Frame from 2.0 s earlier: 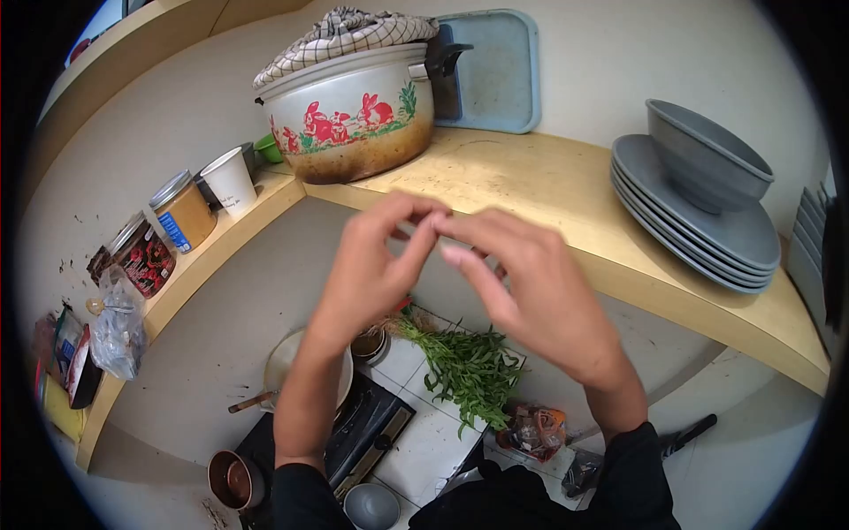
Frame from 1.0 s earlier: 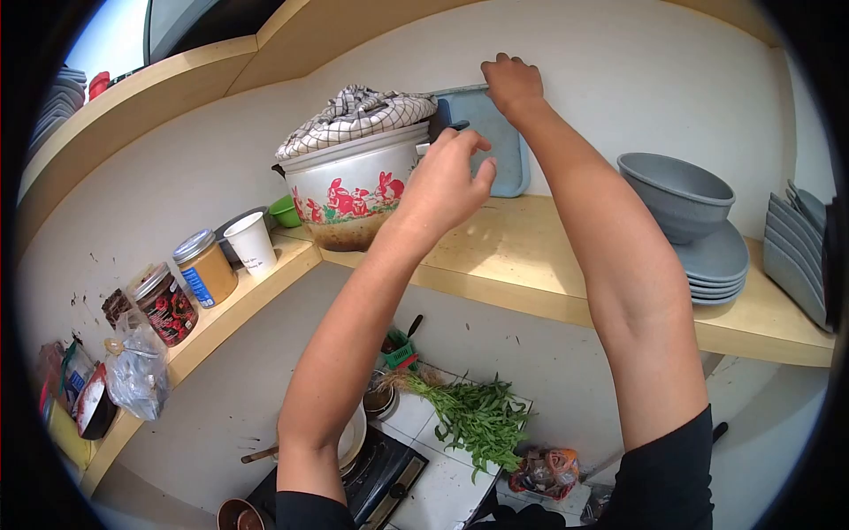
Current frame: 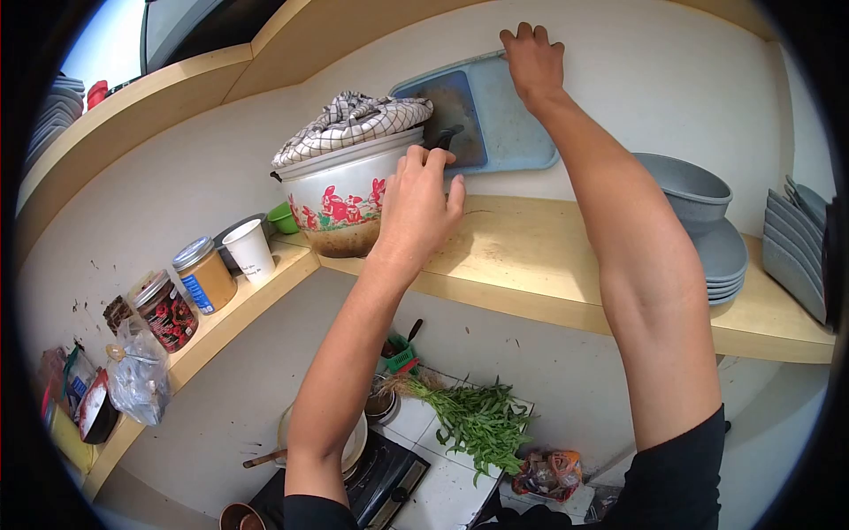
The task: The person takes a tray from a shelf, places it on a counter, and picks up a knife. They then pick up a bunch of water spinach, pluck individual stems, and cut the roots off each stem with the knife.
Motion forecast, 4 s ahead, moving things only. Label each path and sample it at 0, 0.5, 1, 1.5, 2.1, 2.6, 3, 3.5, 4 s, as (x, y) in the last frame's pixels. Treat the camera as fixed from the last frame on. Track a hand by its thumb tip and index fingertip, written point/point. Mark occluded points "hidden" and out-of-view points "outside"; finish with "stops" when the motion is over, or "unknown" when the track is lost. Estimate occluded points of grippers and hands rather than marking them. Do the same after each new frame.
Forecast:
light blue plastic cutting tray: (475, 117) (496, 88) (522, 66) (543, 58) (502, 45) (318, 255) (308, 396) (397, 476) (454, 488)
left hand: (457, 175)/(447, 157) (480, 172)/(466, 150) (530, 167)/(506, 136) (556, 106)/(505, 107) (487, 105)/(483, 110) (306, 344)/(344, 334) (312, 468)/(334, 455) (402, 510)/(413, 508) (474, 514)/(481, 507)
right hand: (509, 51)/(510, 38) (544, 23)/(540, 16) outside outside unknown

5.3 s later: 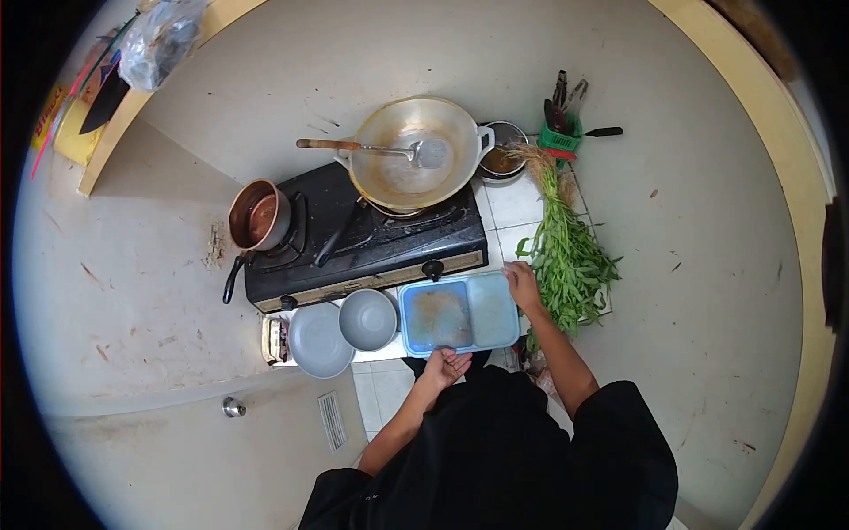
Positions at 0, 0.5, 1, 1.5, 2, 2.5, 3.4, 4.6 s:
knife with dark red handle: (552, 115) (552, 115) (552, 115) (552, 115) (552, 115) (552, 115) (569, 102) (487, 261)
left hand: (452, 348)/(453, 348) (454, 338)/(461, 339) (455, 339)/(460, 338) (452, 342)/(455, 343) (453, 338)/(462, 344) (455, 318)/(463, 320) (455, 300)/(464, 300) (491, 295)/(496, 300)
right hand: (504, 271)/(505, 260) (534, 315)/(540, 305) (524, 306)/(526, 304) (516, 312)/(519, 302) (536, 285)/(536, 291) (566, 133)/(568, 120) (572, 98)/(573, 85) (485, 321)/(490, 310)

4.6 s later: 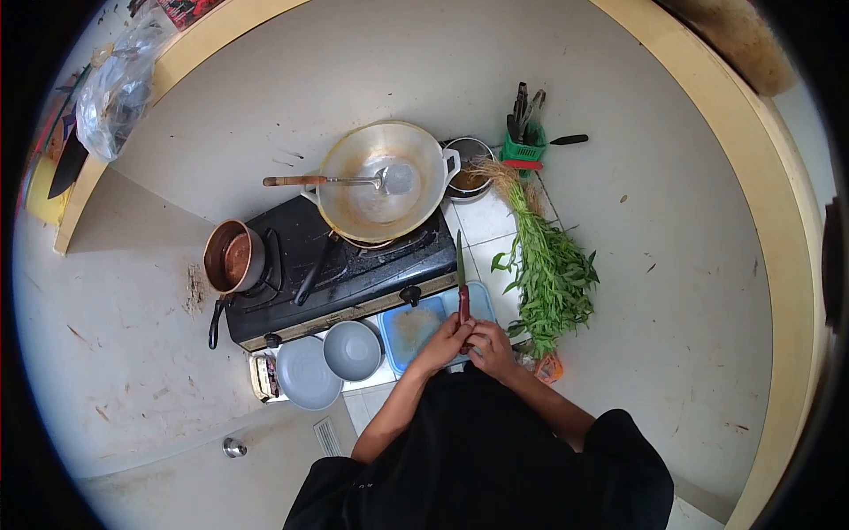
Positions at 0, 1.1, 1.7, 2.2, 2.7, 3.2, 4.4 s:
knife with dark red handle: (463, 285) (428, 329) (430, 329) (431, 330) (431, 328) hidden (439, 345)
large bunch of water spinach: (543, 258) (539, 250) (542, 250) (547, 243) (585, 245) (552, 264) (534, 278)
left hand: (470, 318)/(476, 321) (412, 358)/(400, 346) (412, 355)/(400, 343) (412, 354)/(402, 343) (419, 349)/(406, 342) (481, 304)/(473, 298) (526, 279)/(517, 275)
right hand: (468, 342)/(472, 333) (520, 234)/(537, 216) (523, 239)/(538, 221) (547, 235)/(554, 217) (599, 236)/(586, 224) (563, 255)/(546, 250) (538, 269)/(533, 254)

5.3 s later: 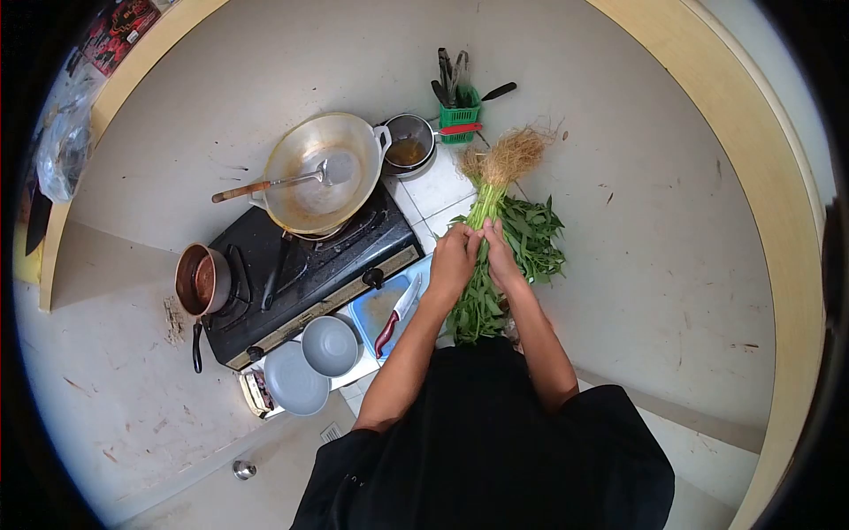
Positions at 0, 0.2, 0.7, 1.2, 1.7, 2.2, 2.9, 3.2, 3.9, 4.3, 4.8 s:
large bunch of water spinach: (483, 236) (483, 235) (504, 231) (498, 229) (497, 230) (497, 233) (496, 237) (495, 238) (504, 238) (486, 237) (478, 238)
single water spinach stem: hidden hidden (481, 255) (403, 261) (259, 338) (253, 366) (229, 395) (216, 363) (402, 277) (409, 276) (409, 276)
left hand: (478, 233)/(470, 233) (475, 241)/(467, 241) (463, 283)/(457, 288) (406, 260)/(411, 264) (243, 346)/(256, 325) (188, 406)/(192, 379) (146, 448)/(146, 435) (185, 370)/(199, 350) (416, 265)/(413, 257) (484, 246)/(480, 236) (469, 236)/(459, 230)
right hand: (487, 217)/(491, 212) (490, 217)/(493, 214) (522, 195)/(523, 200) (515, 188)/(518, 192) (519, 195)/(522, 196) (518, 199)/(523, 199) unknown

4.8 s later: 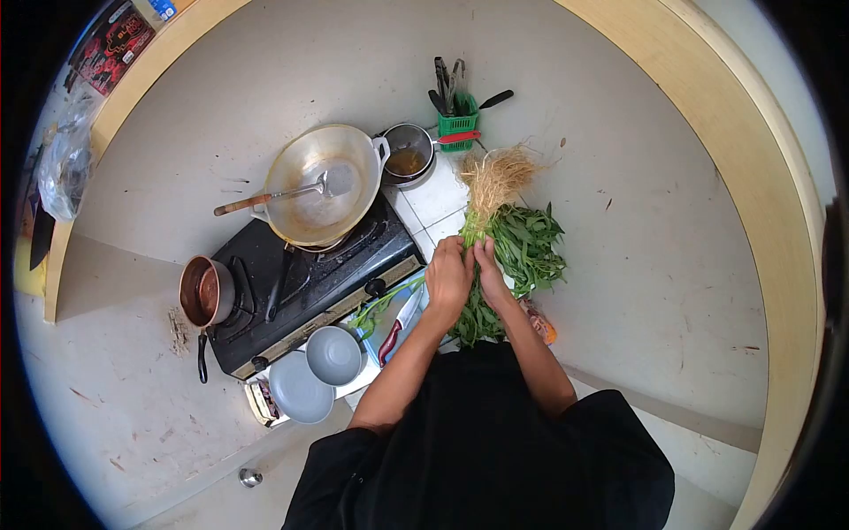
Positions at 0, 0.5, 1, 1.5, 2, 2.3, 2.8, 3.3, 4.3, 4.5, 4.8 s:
left hand: (469, 246)/(459, 240) (461, 252)/(455, 249) (463, 266)/(456, 262) (468, 247)/(468, 250) (470, 253)/(465, 255) (475, 255)/(469, 255) (479, 267)/(473, 263) (473, 257)/(466, 257) (457, 259)/(456, 255) (448, 251)/(449, 247) (463, 232)/(457, 225)
right hand: (480, 238)/(472, 230) (475, 239)/(474, 234) (482, 236)/(483, 230) (484, 238)/(485, 232) (485, 233)/(490, 235) (492, 228)/(487, 231) (506, 222)/(481, 226) (502, 221)/(480, 225) (524, 205)/(498, 204) (523, 204)/(498, 204) (475, 225)/(470, 218)

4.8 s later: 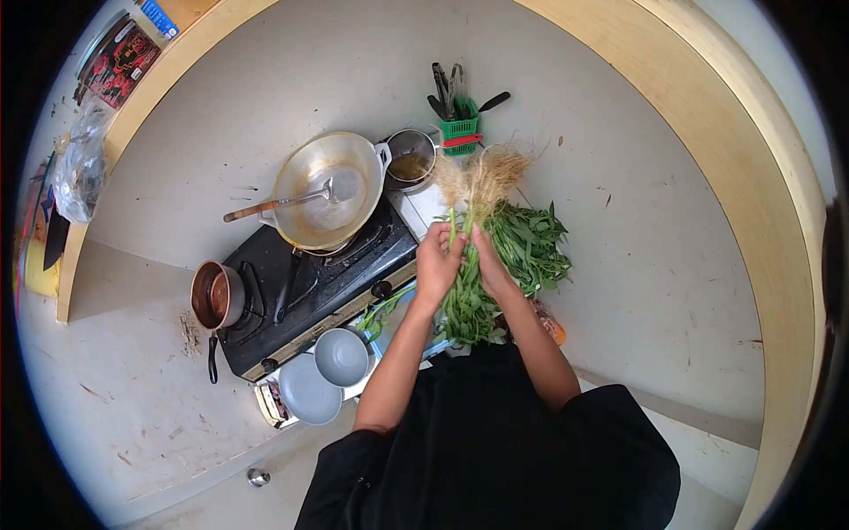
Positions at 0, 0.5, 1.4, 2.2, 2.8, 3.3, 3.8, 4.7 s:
large bunch of water spinach: (471, 254) (488, 253) (473, 261) (472, 258) (498, 223) (488, 201) (499, 200) (488, 224)
small cluster of water spinach stems: (452, 249) (467, 240) (471, 221) (424, 136) (200, 296) (213, 309) (244, 282) (349, 299)
left hand: (462, 232)/(456, 226) (478, 223)/(477, 220) (496, 187)/(496, 186) (402, 104)/(423, 97) (101, 363)/(100, 336) (157, 330)/(162, 304) (210, 281)/(224, 267) (383, 270)/(380, 280)
right hand: (474, 225)/(471, 219) (492, 220)/(483, 214) (481, 223)/(465, 219) (478, 227)/(474, 221) (506, 183)/(502, 174) (508, 150)/(492, 154) (498, 182)/(496, 160) (449, 259)/(451, 238)

